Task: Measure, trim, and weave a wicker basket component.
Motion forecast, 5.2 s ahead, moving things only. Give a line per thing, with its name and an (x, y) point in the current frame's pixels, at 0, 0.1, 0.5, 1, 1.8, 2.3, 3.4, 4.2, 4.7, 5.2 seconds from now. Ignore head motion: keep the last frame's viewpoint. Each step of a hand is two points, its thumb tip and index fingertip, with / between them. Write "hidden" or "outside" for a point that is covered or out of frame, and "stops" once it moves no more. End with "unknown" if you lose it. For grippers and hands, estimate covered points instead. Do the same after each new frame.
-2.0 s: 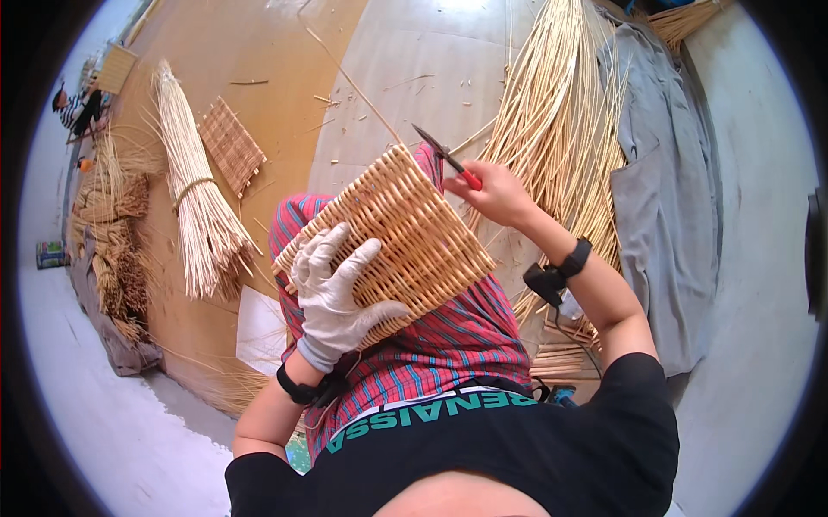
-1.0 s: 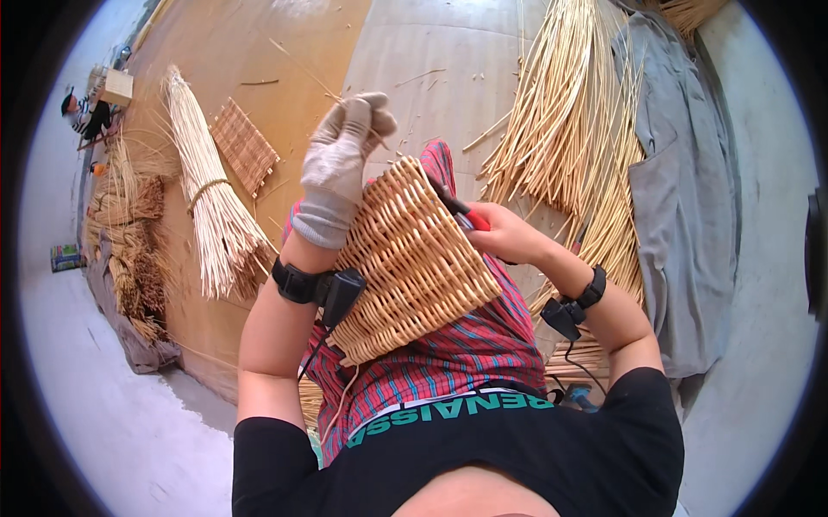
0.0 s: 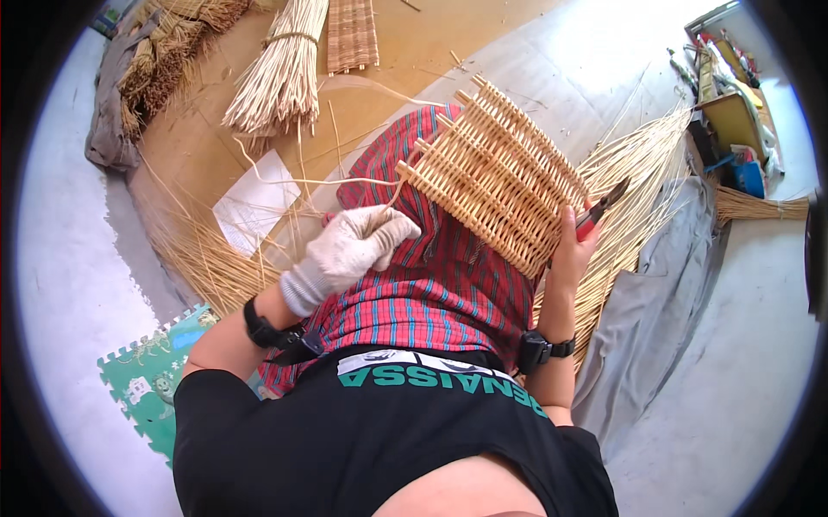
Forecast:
woven wicker panel: (498, 177) (501, 176) (540, 135) (463, 202) (444, 208) (461, 199) stops
red-handled pruning shears: (599, 209) (601, 211) (632, 306) (552, 202) (451, 153) (443, 190) (431, 220) stops
white marker pen: hidden hidden hidden hidden (498, 150) (469, 181) (484, 207) stops
long wicker strand: (304, 213) (297, 213) (260, 45) (285, 78) (347, 48) (322, 84) (480, 231) (476, 238) (481, 260) (324, 146)
long wicker strand: (330, 181) (320, 193) (320, 60) (369, 75) (358, 46) (337, 39) (518, 251) (496, 254) (491, 273) (263, 167)
left hand: (404, 221)/(414, 225) (399, 193)/(410, 195) (374, 62)/(418, 64) (386, 118)/(410, 143) (396, 83)/(412, 95) (346, 73)/(364, 79) (431, 257)/(440, 273) (404, 264)/(411, 276) (411, 276)/(420, 283) (332, 189)/(345, 187)
right hand: (570, 210)/(587, 203) (571, 210)/(577, 204) (602, 248)/(637, 238) (524, 225)/(565, 180) (470, 180)/(483, 120) (454, 213)/(464, 175) (699, 215)/(688, 207) (716, 220)/(712, 203) (731, 227)/(729, 207) (616, 177)/(611, 149)

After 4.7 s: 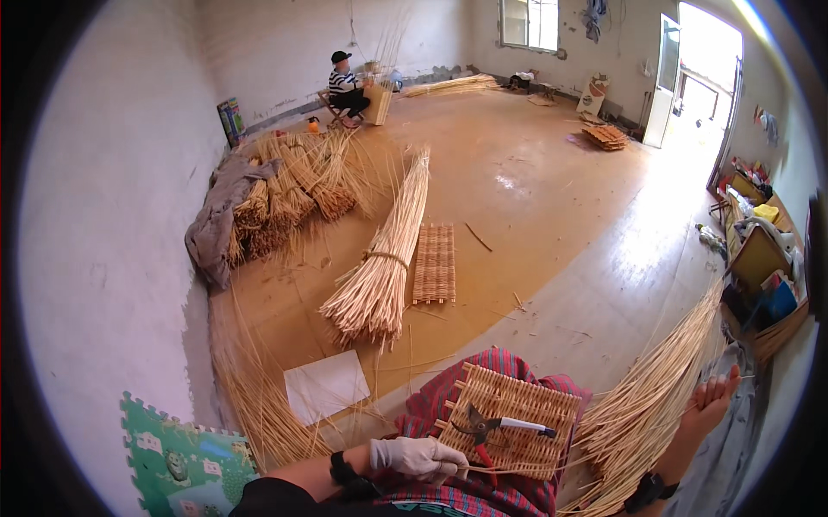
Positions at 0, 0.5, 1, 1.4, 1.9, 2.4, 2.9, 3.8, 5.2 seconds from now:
woven wicker panel: (510, 421) (510, 421) (510, 421) (510, 421) (508, 427) (524, 418) (516, 402) (517, 397) (510, 405)
red-handled pruning shears: (480, 433) (480, 433) (480, 433) (495, 433) (596, 456) (623, 423) (601, 437) (559, 442) (574, 446)
white marker pen: (527, 427) (527, 427) (527, 427) (522, 434) (570, 476) (589, 441) (576, 453) (558, 452) hidden
long wicker strand: (517, 470) (404, 365) (333, 419) hidden hidden hidden hidden hidden hidden
long wicker strand: (520, 472) (368, 371) (346, 400) hidden hidden hidden hidden hidden hidden
left hand: (457, 472)/(463, 478) (413, 401)/(421, 402) (299, 469)/(294, 473) (380, 377)/(383, 374) (463, 387)/(456, 373) (477, 446)/(485, 412) (543, 453)/(578, 417) (551, 424)/(565, 398) (525, 450)/(553, 412)
right hand: (738, 378)/(734, 363) (625, 391)/(623, 369) (486, 480)/(529, 423) (501, 466)/(529, 422) (569, 468)/(570, 464) (586, 437)/(592, 426) (577, 444)/(574, 449) (543, 456)/(564, 448) (559, 459)/(563, 462)

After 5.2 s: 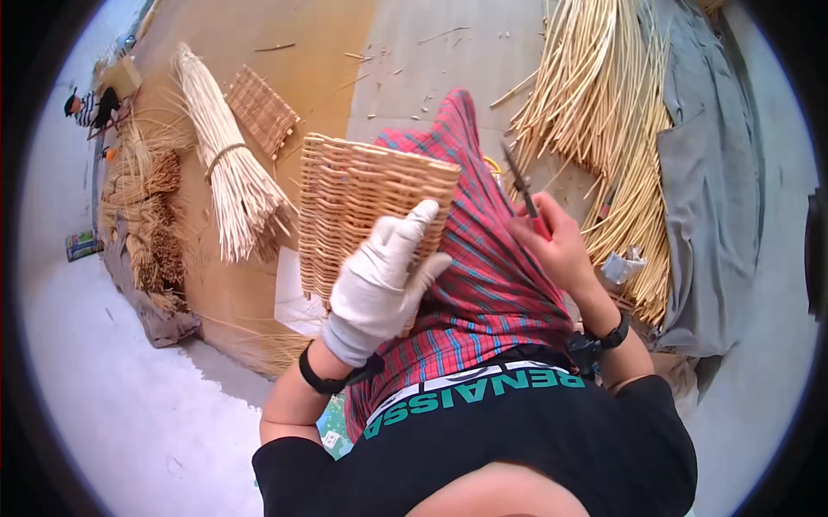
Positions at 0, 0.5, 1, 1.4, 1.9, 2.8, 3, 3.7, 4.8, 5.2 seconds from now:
woven wicker panel: (373, 226) (382, 213) (383, 211) (383, 211) (384, 213) (391, 232) (386, 236) (369, 253) (359, 265) (213, 235)
red-handled pruning shears: (525, 194) (500, 216) (498, 213) (498, 214) (498, 211) (519, 204) (525, 212) (476, 233) (505, 229) (485, 239)
white marker pen: hidden (515, 214) (513, 212) (513, 213) (520, 217) (557, 198) (567, 204) (530, 222) (484, 251) (480, 245)
left hand: (442, 267)/(429, 199) (461, 200)/(447, 157) (467, 199)/(448, 158) (468, 197)/(446, 158) (478, 205)/(445, 160) (481, 214)/(448, 156) (468, 232)/(443, 201) (416, 224)/(410, 221) (321, 257)/(314, 228) (264, 249)/(267, 211)
right hand: (515, 225)/(529, 216) (485, 248)/(511, 214) (483, 248)/(507, 213) (484, 243)/(510, 212) (486, 235)/(515, 216) (512, 232)/(549, 188) (525, 234)/(569, 180) (496, 245)/(518, 199) (478, 272)/(471, 220) (462, 266)/(471, 228)

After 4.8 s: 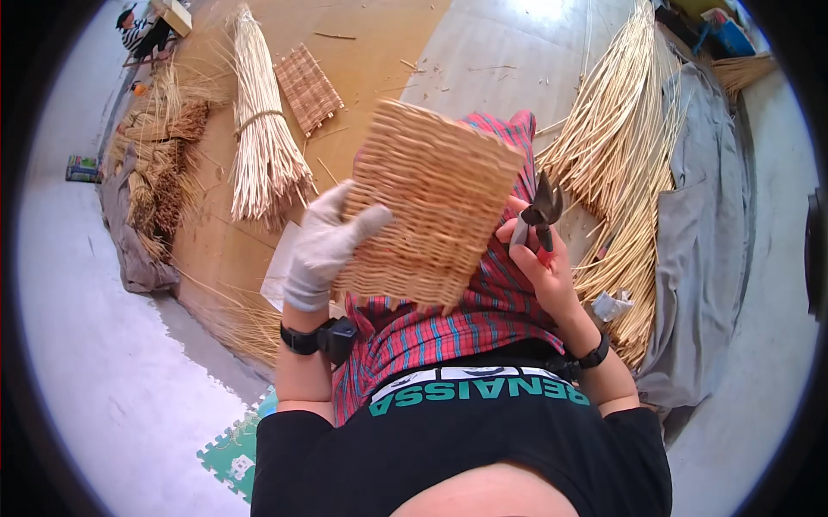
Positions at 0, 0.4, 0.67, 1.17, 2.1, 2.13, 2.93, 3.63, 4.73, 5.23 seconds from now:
woven wicker panel: (427, 207) (314, 129) (366, 127) (376, 134) (387, 127) (388, 126) (409, 147) (408, 137) stops
red-handled pruning shears: (540, 217) (518, 227) (512, 210) (517, 199) (512, 198) (513, 199) (599, 122) (590, 115) (516, 145) (528, 127)
white marker pen: (519, 234) (513, 232) hidden hidden hidden hidden (570, 163) hidden hidden hidden
left hand: (376, 204)/(369, 182) (323, 180)/(336, 149) (374, 179)/(385, 149) (398, 182)/(404, 154) (398, 182)/(409, 154) (398, 181)/(410, 152) (429, 206)/(426, 173) (424, 200)/(423, 163) (425, 195)/(424, 152) (434, 199)/(434, 164)
right hand: (511, 251)/(511, 206) (495, 247)/(505, 217) (493, 238)/(516, 193) (501, 205)/(519, 198) (488, 209)/(504, 186) (487, 210)/(505, 182) (558, 137)/(547, 104) (550, 137)/(548, 103) (502, 161)/(513, 136) (508, 138)/(524, 153)

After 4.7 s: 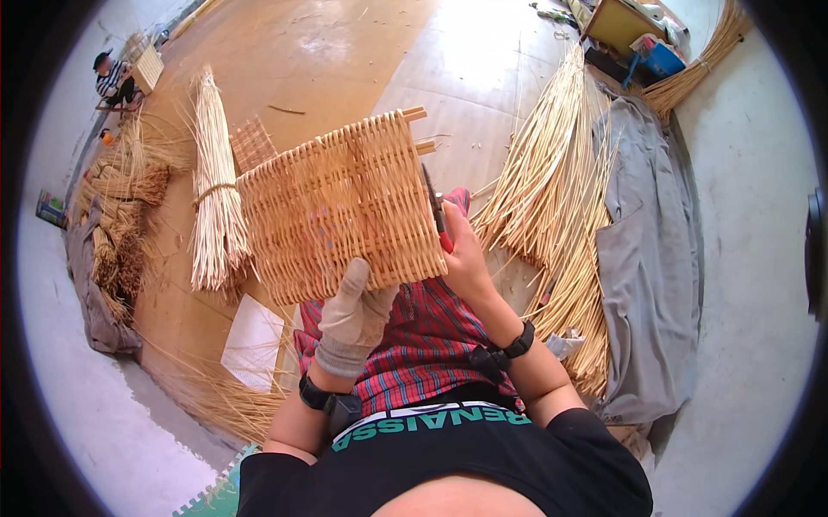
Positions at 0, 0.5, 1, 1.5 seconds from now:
red-handled pruning shears: (437, 213) (449, 195) (441, 183) (443, 175)
left hand: (357, 264)/(356, 227) (367, 268)/(366, 237) (367, 268)/(369, 235) (371, 271)/(376, 241)
right hand: (425, 229)/(435, 205) (431, 208)/(448, 219) (422, 209)/(442, 173) (427, 201)/(449, 163)

